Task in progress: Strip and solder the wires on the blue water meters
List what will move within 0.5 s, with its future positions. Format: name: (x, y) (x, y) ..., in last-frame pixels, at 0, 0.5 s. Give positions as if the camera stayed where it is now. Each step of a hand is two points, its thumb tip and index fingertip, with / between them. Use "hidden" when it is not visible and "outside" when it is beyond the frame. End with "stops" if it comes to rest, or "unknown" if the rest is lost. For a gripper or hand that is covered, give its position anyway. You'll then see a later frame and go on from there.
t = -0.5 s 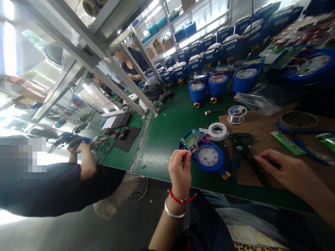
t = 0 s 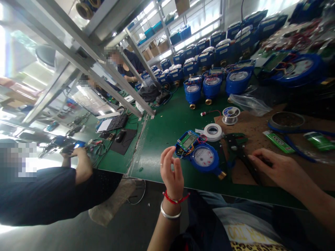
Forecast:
left hand: (176, 157)/(175, 147) (176, 146)/(180, 141)
right hand: (250, 159)/(252, 160) (248, 166)/(248, 162)

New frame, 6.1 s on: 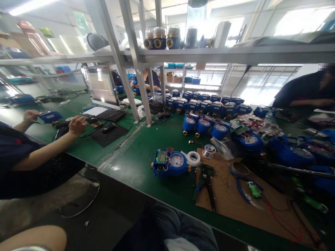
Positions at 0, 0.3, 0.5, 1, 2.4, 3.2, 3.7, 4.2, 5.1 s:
green lighter: hidden (212, 173) (187, 176) (179, 175) (172, 174) stops

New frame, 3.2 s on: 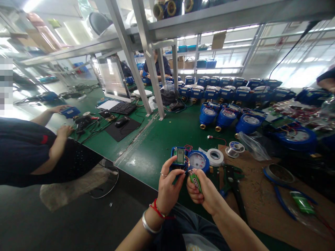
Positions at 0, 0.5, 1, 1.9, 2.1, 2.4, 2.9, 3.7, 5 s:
green lighter: (195, 181) (195, 181) (195, 183) (195, 182) (196, 180) (195, 182) (194, 182) (241, 179) (255, 180)
left hand: (181, 174)/(184, 173) (181, 174)/(184, 173) (181, 174)/(184, 173) (181, 174)/(184, 172) (181, 174)/(184, 173) (181, 174)/(184, 173) (181, 174)/(184, 173) (185, 173)/(183, 170) (182, 175)/(180, 168)
right hand: (191, 169)/(194, 188) (191, 170)/(193, 188) (191, 171)/(193, 189) (191, 170)/(194, 188) (192, 168)/(194, 186) (191, 170)/(193, 189) (191, 169)/(193, 188) (235, 179)/(239, 177) (198, 166)/(190, 156)

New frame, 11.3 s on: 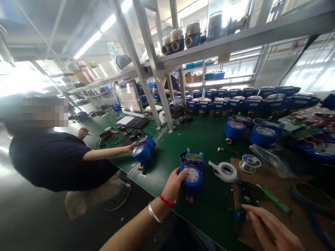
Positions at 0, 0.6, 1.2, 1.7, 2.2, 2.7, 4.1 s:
blue water meter: (192, 172) (200, 193) stops
green circuit board with LCD: (194, 158) (202, 171) (200, 173) (203, 164) stops
left hand: (188, 168)/(190, 167) (196, 189)/(195, 181) (196, 190)/(196, 181) (192, 183)/(188, 171) (197, 174)/(197, 175) (191, 173)/(196, 174) (193, 172)/(195, 176)
right hand: (244, 218)/(238, 206) (207, 180)/(204, 163) (204, 180)/(201, 162) (206, 172)/(207, 157) (206, 169)/(208, 156) stops

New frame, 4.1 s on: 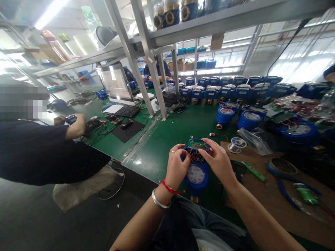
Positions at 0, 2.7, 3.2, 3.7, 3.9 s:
green circuit board with LCD: (198, 145) hidden hidden (191, 143) (189, 144)

